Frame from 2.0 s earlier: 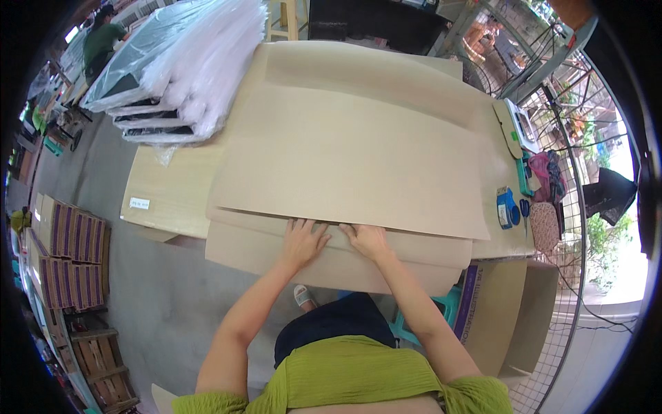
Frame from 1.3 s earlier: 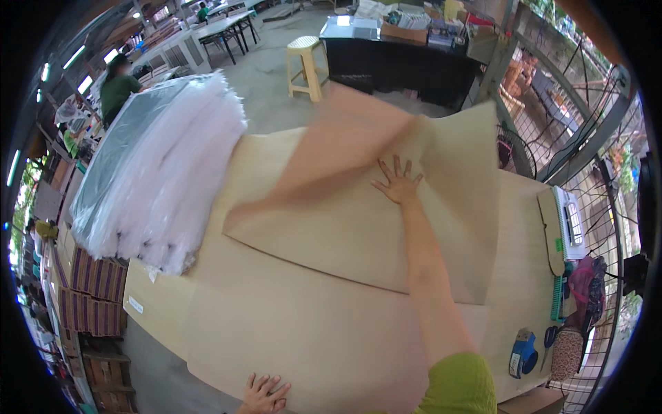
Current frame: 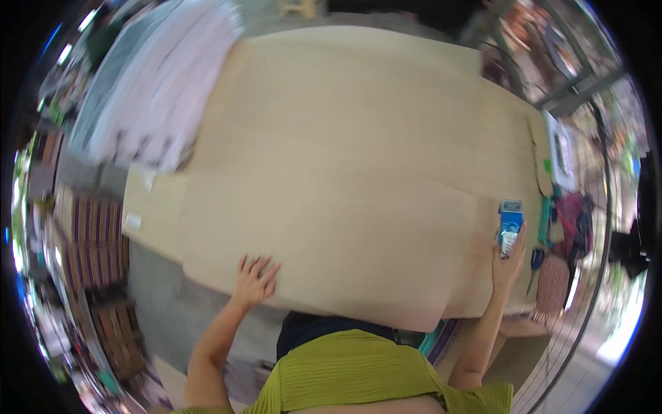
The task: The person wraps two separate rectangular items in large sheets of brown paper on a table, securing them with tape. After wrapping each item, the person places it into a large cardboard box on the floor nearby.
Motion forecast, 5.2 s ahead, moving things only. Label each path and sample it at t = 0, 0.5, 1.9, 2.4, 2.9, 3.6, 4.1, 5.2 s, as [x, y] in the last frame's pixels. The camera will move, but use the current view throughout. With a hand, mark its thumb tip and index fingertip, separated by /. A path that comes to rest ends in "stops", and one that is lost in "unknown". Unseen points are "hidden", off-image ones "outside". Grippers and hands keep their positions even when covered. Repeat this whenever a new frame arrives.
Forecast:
rectangular package wrapped in brown paper: [326, 233] [282, 232] [298, 222] [315, 235] [311, 270] [265, 259] [281, 269] [330, 204]
blue tape dispenser: [509, 228] [311, 291] [258, 280] [378, 320] [445, 348] [195, 257] [364, 311] [488, 280]
left hand: [272, 281]/[278, 265] [279, 275]/[284, 262] [225, 235]/[197, 224] [252, 249]/[219, 229] [389, 327]/[395, 297] [354, 332]/[358, 316] [261, 279]/[244, 264] [263, 149]/[253, 143]
right hand: [499, 246]/[524, 227] [329, 308]/[309, 290] [266, 292]/[256, 262] [387, 328]/[379, 301] [448, 349]/[440, 327] [217, 257]/[191, 246] [378, 314]/[372, 304] [394, 255]/[392, 259]

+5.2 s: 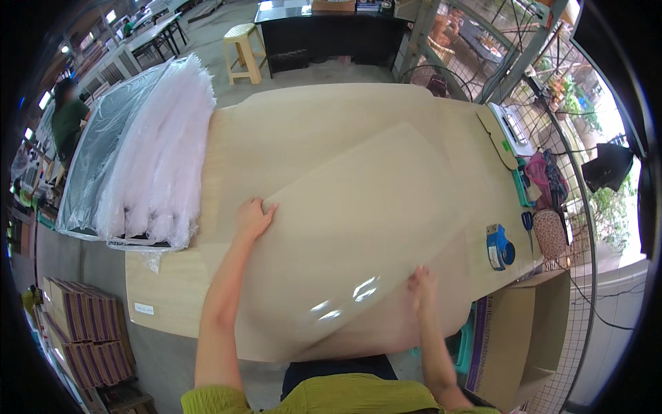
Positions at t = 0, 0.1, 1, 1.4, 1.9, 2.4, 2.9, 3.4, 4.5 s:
rectangular package wrapped in brown paper: [357, 238] [349, 226] [334, 254] [359, 231] [366, 239] [353, 216] [360, 219] [367, 225] [371, 212]
left hand: [277, 206]/[263, 203] [275, 214]/[260, 210] [416, 316]/[398, 302] [390, 298]/[382, 285] [311, 281]/[312, 242] [294, 293]/[326, 286] [311, 277]/[294, 245] [385, 357]/[384, 346] [338, 299]/[348, 261]
right hand: [420, 265]/[418, 270] [424, 227]/[425, 227] [418, 291]/[389, 270] [416, 290]/[403, 261] [343, 319]/[351, 290] [319, 324]/[324, 318] [390, 355]/[395, 348] [457, 290]/[458, 283] [417, 294]/[415, 266]

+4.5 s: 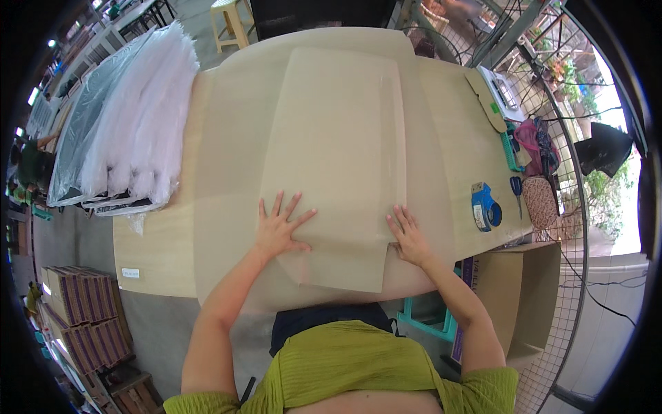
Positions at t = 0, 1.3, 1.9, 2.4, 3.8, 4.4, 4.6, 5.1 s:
rectangular package wrapped in brown paper: [336, 160] [326, 151] [312, 152] [313, 152] [327, 159] [321, 168] [320, 160] [317, 168]
blue tape dispenser: [485, 207] [485, 207] [485, 207] [485, 207] [485, 207] [431, 188] [280, 209] [287, 221]
left hand: [308, 252]/[315, 212] [279, 278]/[288, 244] [277, 256]/[288, 243] [297, 245]/[290, 237] [266, 228]/[256, 227] [258, 227]/[227, 242] [260, 224]/[230, 238] unknown
right hand: [391, 247]/[386, 216] [341, 247]/[353, 205] [374, 276]/[374, 245] [379, 233]/[378, 221] [341, 267]/[338, 233] [434, 202]/[431, 167] [303, 214]/[279, 187] [290, 223]/[273, 210]

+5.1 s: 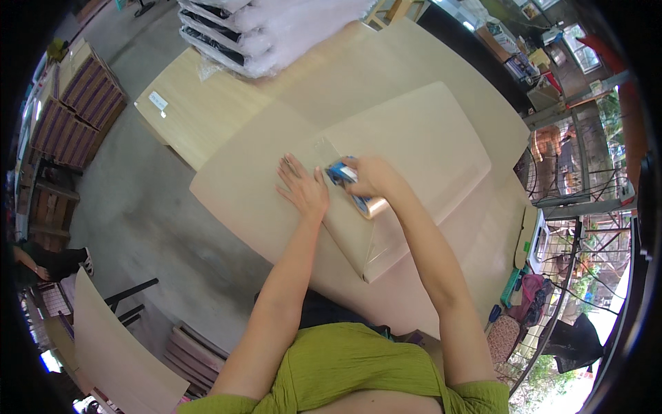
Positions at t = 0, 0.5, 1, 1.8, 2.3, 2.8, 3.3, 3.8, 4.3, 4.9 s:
rectangular package wrapped in brown paper: [400, 173] [394, 175] [400, 172] [393, 158] [407, 192] [391, 190] [392, 198] [391, 193] [396, 179] [393, 185]
blue tape dispenser: [354, 186] [411, 273] [456, 274] [458, 314] stops
right hand: [352, 190]/[345, 168] [401, 273]/[398, 258] [438, 298]/[458, 273] [428, 212]/[423, 207] [411, 263]/[397, 258] [437, 211]/[455, 196] [425, 285]/[422, 241] [409, 266]/[434, 244] [289, 258]/[311, 241] [402, 311]/[406, 306]

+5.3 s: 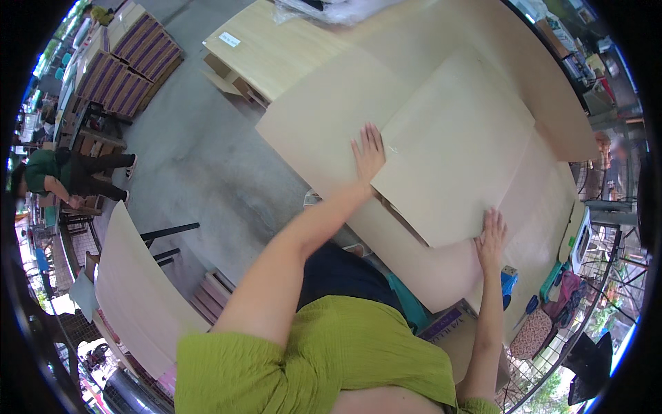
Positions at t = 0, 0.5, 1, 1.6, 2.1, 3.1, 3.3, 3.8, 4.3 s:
rectangular package wrapped in brown paper: [460, 150] [467, 149] [473, 143] [474, 136] [476, 136] [477, 135] [478, 131] [461, 130] [464, 133]
left hand: [400, 165]/[386, 132] [458, 190]/[471, 161] [437, 210]/[470, 179] [391, 164]/[428, 140] [376, 194]/[406, 166] [399, 167]/[394, 161] [409, 156]/[410, 150] [381, 140]/[381, 136] [393, 123]/[389, 109]
right hand: [480, 241]/[492, 213] [482, 209]/[499, 190] [457, 234]/[481, 203] [439, 211]/[465, 178] [444, 211]/[468, 184] [463, 223]/[468, 214] [463, 219]/[464, 216] [431, 220]/[434, 222] [398, 181]/[424, 152]

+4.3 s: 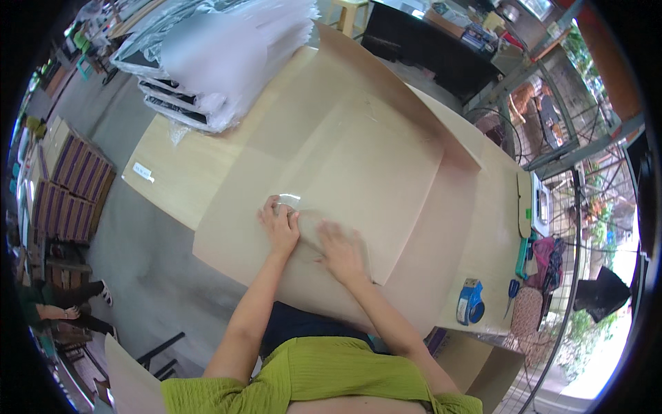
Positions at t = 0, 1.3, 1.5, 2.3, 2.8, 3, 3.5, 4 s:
rectangular package wrapped in brown paper: [362, 191] [345, 203] [333, 202] [332, 205] [345, 194] [353, 193] [433, 101] [593, 309]
blue tape dispenser: [470, 302] [310, 207] [352, 236] [445, 249] [455, 274] stops
left hand: [293, 215]/[284, 204] [286, 210]/[255, 210] [285, 210]/[253, 209] [326, 217]/[323, 194] [251, 175]/[257, 167] [254, 152]/[269, 151] [294, 68]/[291, 60] [462, 159]/[467, 128]
right hand: [319, 265]/[330, 229] [304, 210]/[296, 192] [351, 242]/[343, 222] [444, 276]/[444, 249] [389, 261]/[400, 250] [420, 250]/[412, 244] [480, 168]/[492, 158] unknown

